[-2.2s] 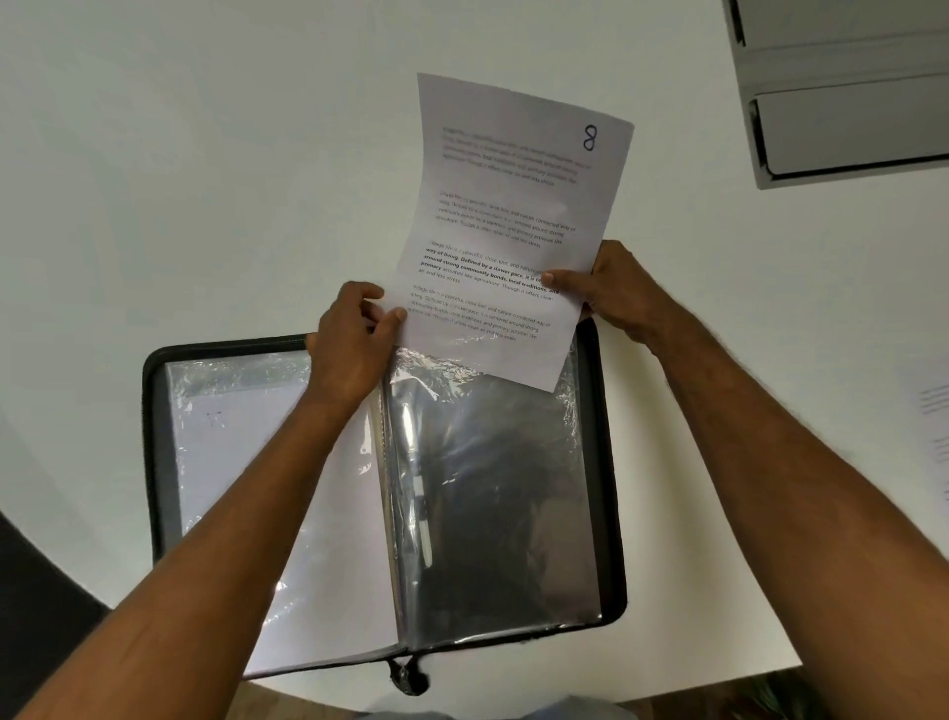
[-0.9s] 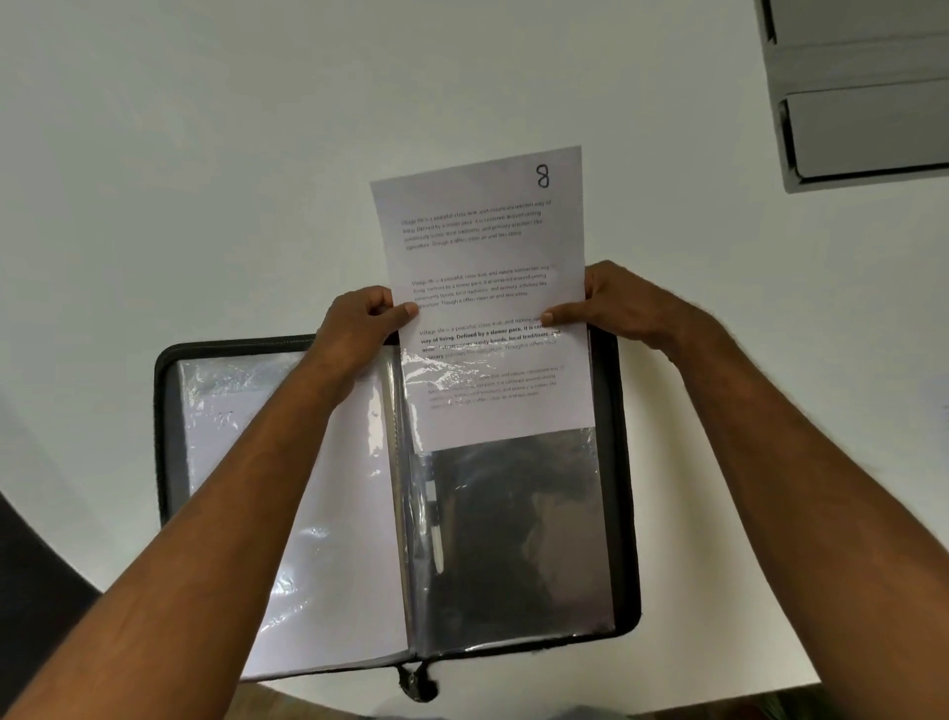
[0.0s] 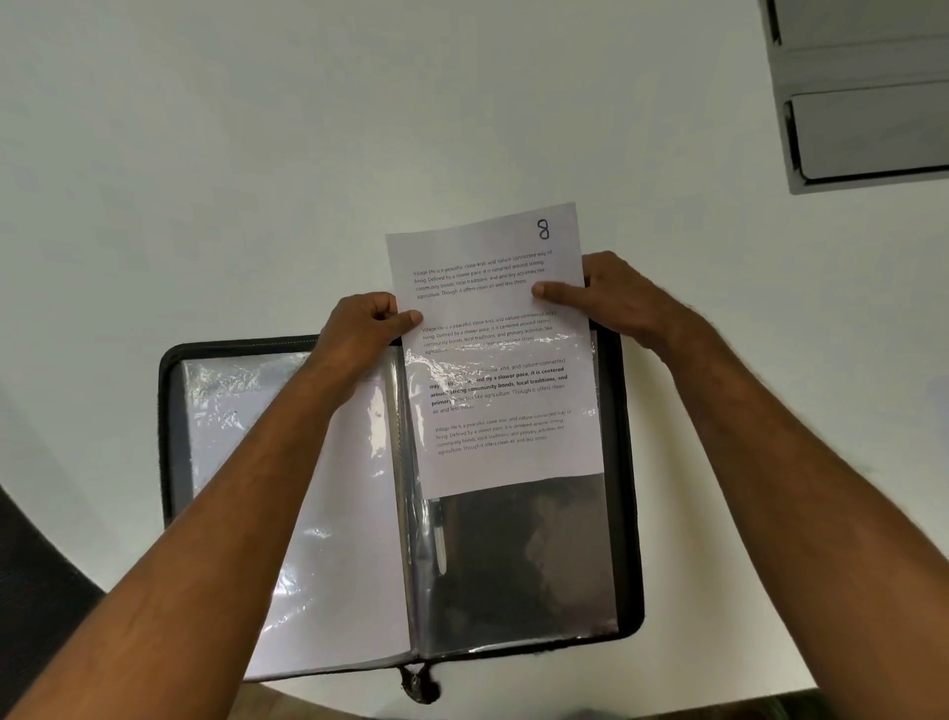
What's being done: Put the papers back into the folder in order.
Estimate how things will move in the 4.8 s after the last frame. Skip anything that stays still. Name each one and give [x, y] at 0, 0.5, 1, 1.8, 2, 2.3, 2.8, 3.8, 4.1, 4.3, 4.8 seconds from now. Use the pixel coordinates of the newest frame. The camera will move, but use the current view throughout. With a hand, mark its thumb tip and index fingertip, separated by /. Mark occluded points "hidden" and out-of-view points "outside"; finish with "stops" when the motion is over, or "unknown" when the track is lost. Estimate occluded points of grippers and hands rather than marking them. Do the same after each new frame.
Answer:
printed sheet numbered 8: [495, 353] [497, 396] [500, 424] [502, 466] [503, 480] [504, 500] [506, 512] [489, 514] [398, 536] [318, 561] [315, 521]
clear plastic sleeve: [510, 496] [510, 496] [510, 496] [510, 496] [510, 496] [510, 496] [510, 496] [496, 488] [408, 506] [326, 530] [318, 499]
left hand: [419, 316]/[402, 333] [416, 308]/[397, 330] [425, 314]/[411, 321] [432, 323]/[428, 330] [433, 324]/[427, 331] [443, 341]/[434, 342] [438, 347]/[432, 348] [438, 512]/[423, 454] [320, 483]/[365, 478] [211, 482]/[288, 478] [246, 544]/[189, 508]
right hand: [536, 290]/[530, 281] [533, 317]/[529, 309] [532, 307]/[538, 314] [524, 332]/[508, 331] [524, 340]/[506, 344] [510, 360]/[515, 368] [516, 366]/[506, 370] [534, 543]/[518, 550] [362, 593]/[355, 587] [244, 639]/[266, 582] [322, 624]/[314, 575]

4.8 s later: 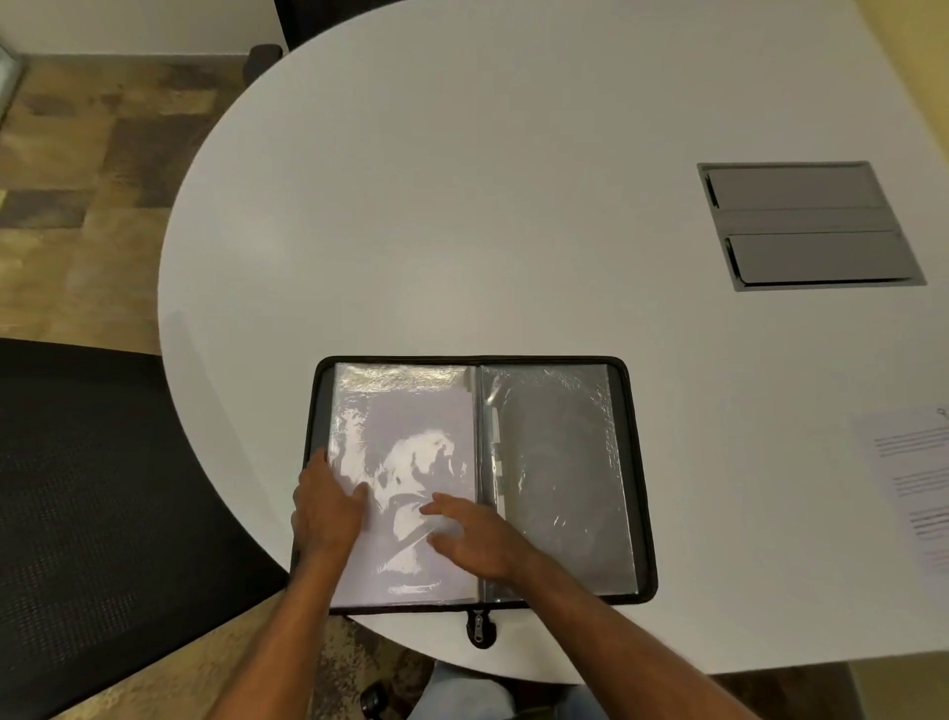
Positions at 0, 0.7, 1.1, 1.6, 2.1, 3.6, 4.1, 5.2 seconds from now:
printed sheet numbered 9: [918, 494] [918, 494] [918, 494] [918, 494] [907, 491] [821, 468] [700, 470] [619, 423]
left hand: [368, 488]/[331, 460] [599, 486]/[586, 443] [753, 504]/[736, 458] [877, 505]/[860, 460] [882, 465]/[862, 422] [813, 449]/[823, 436] [667, 436]/[677, 432] [516, 409]/[515, 378]
right hand: [429, 535]/[419, 508] [711, 502]/[702, 477] [843, 531]/[837, 504] [937, 541]/outside [945, 541]/outside [897, 524]/[920, 512] [781, 470]/[804, 451] [675, 420]/[676, 414]

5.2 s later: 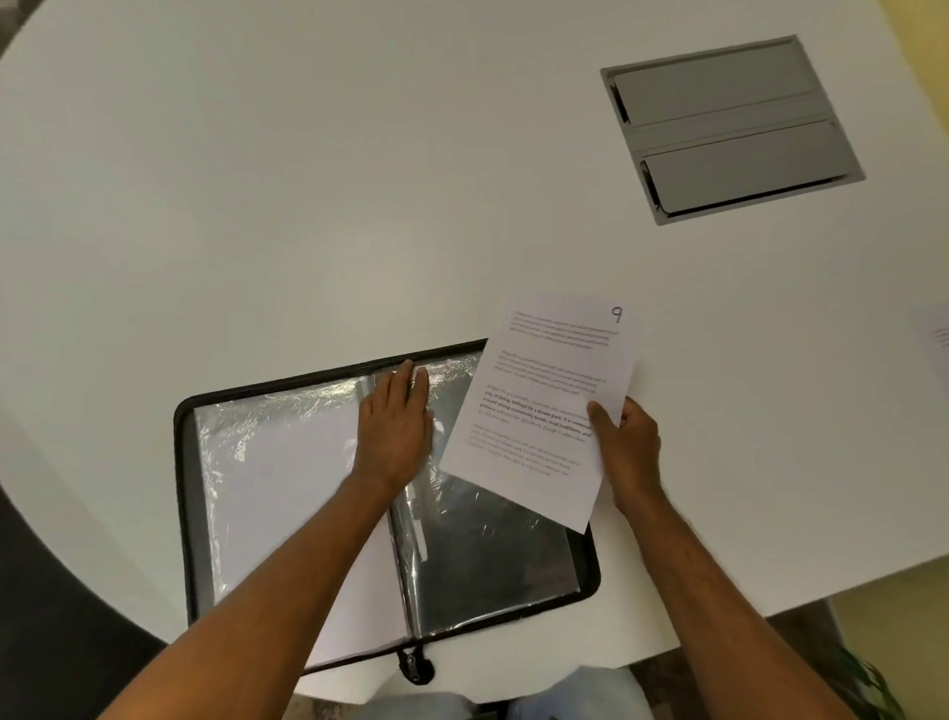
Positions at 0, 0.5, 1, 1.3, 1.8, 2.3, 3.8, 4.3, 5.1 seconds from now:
printed sheet numbered 9: [544, 404] [589, 316] [541, 273] [525, 244] [495, 235] [460, 261] [464, 273] [444, 318] [452, 379]
left hand: [421, 416]/[415, 379] [423, 414]/[430, 407] [436, 412]/[432, 395] [440, 374]/[444, 376] [443, 374]/[447, 380] [439, 366]/[440, 371] [375, 356]/[379, 357] [378, 347]/[381, 353] [382, 350]/[369, 369]
right hand: [595, 403]/[595, 395] [622, 343]/[625, 334] [559, 325]/[572, 309] [539, 298]/[549, 286] [515, 288]/[522, 275] [500, 305]/[499, 286] [505, 303]/[501, 284] [496, 335]/[485, 320] [484, 340]/[479, 327]

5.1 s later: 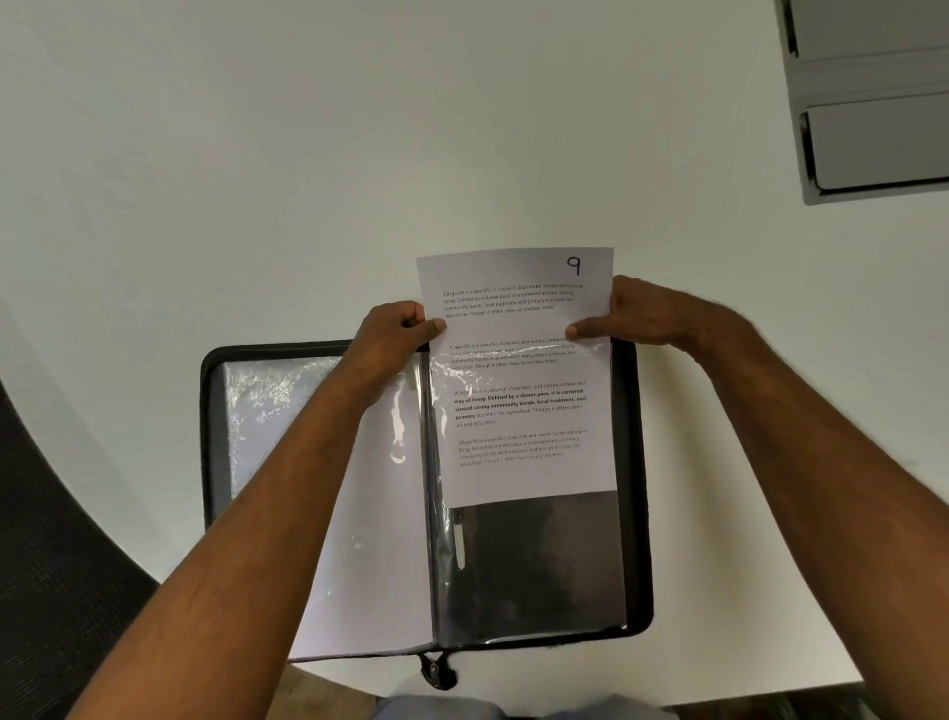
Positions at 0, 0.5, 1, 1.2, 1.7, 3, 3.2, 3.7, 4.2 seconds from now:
printed sheet numbered 9: [522, 374] [523, 414] [524, 446] [524, 466] [523, 512] [525, 509] [514, 517] [392, 521] [358, 499]
clear plastic sleeve: [526, 493] [526, 493] [526, 493] [526, 493] [526, 493] [527, 482] [519, 491] [398, 497] [358, 479]
left hand: [440, 325]/[421, 343] [445, 330]/[434, 343] [452, 349]/[438, 355] [455, 351]/[451, 347] [460, 358]/[451, 360] [467, 539]/[451, 459] [467, 549]/[455, 488] [314, 486]/[366, 494] [273, 496]/[250, 477]
right hand: [565, 331]/[557, 310] [559, 317]/[566, 323] [539, 333]/[531, 332] [539, 349]/[529, 347] [531, 374]/[552, 396] [566, 498]/[567, 473] [540, 525]/[528, 508] [376, 536]/[361, 531] [343, 576]/[337, 557]

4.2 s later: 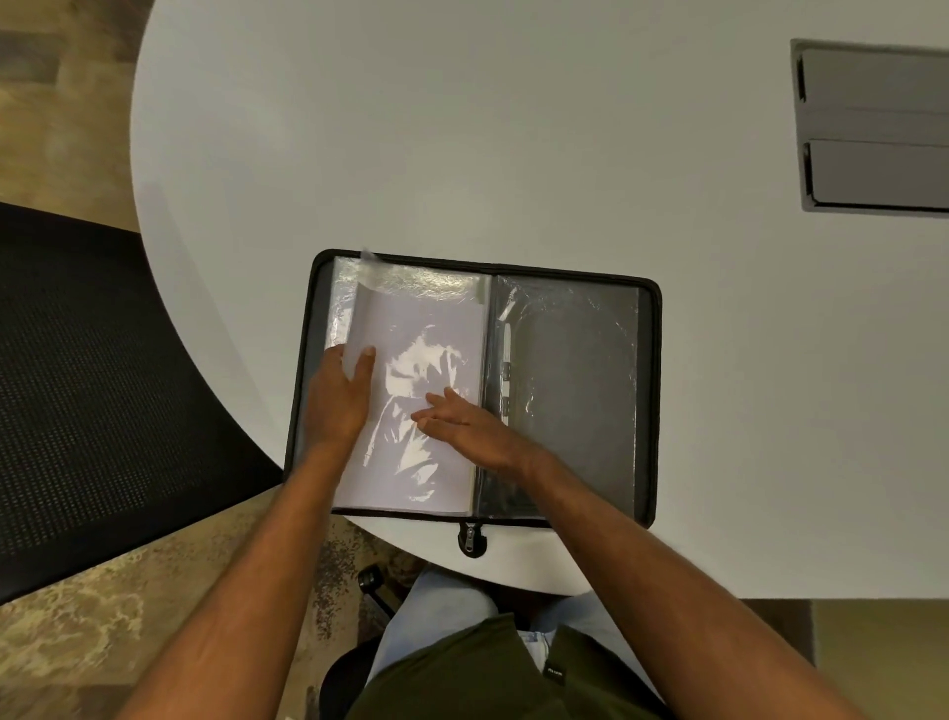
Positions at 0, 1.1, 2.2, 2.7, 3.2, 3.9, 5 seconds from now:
printed sheet numbered 9: [411, 404] [388, 398] stops
printed sheet numbered 10: hidden outside outside outside outside outside [718, 325]
clear plastic sleeve: [411, 390] [388, 387] stops
left hand: [374, 354]/[349, 345] [700, 428]/[700, 381] outside outside outside [852, 403]/[844, 392] [542, 324]/[540, 295]
right hand: [425, 419]/[413, 414] [770, 446]/[781, 421] outside outside outside [941, 431]/[920, 426] [710, 340]/[714, 331]

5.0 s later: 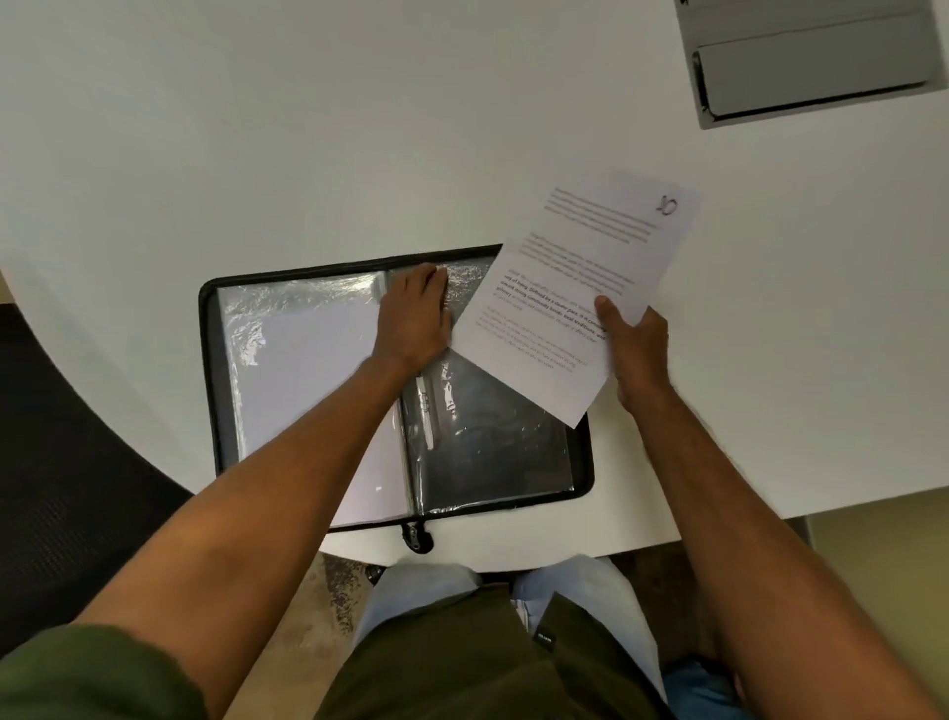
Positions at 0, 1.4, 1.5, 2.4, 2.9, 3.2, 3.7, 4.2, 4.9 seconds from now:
printed sheet numbered 10: [575, 292] [563, 157] [556, 150] [480, 160] [480, 158] [488, 158] [482, 158] [475, 149] [471, 147]
left hand: [442, 311]/[436, 281] [449, 271]/[451, 278] [446, 271]/[451, 282] [450, 257]/[453, 265] [433, 259]/[435, 264] [411, 260]/[405, 271] [388, 250]/[392, 242] [398, 254]/[397, 251] [400, 253]/[397, 256]
right hand: [602, 298]/[609, 286] [563, 206]/[562, 206] [558, 203]/[558, 203] [509, 215]/[509, 199] [514, 214]/[510, 194] [516, 213]/[513, 192] [517, 212]/[512, 194] [520, 198]/[519, 183] [520, 199]/[516, 184]

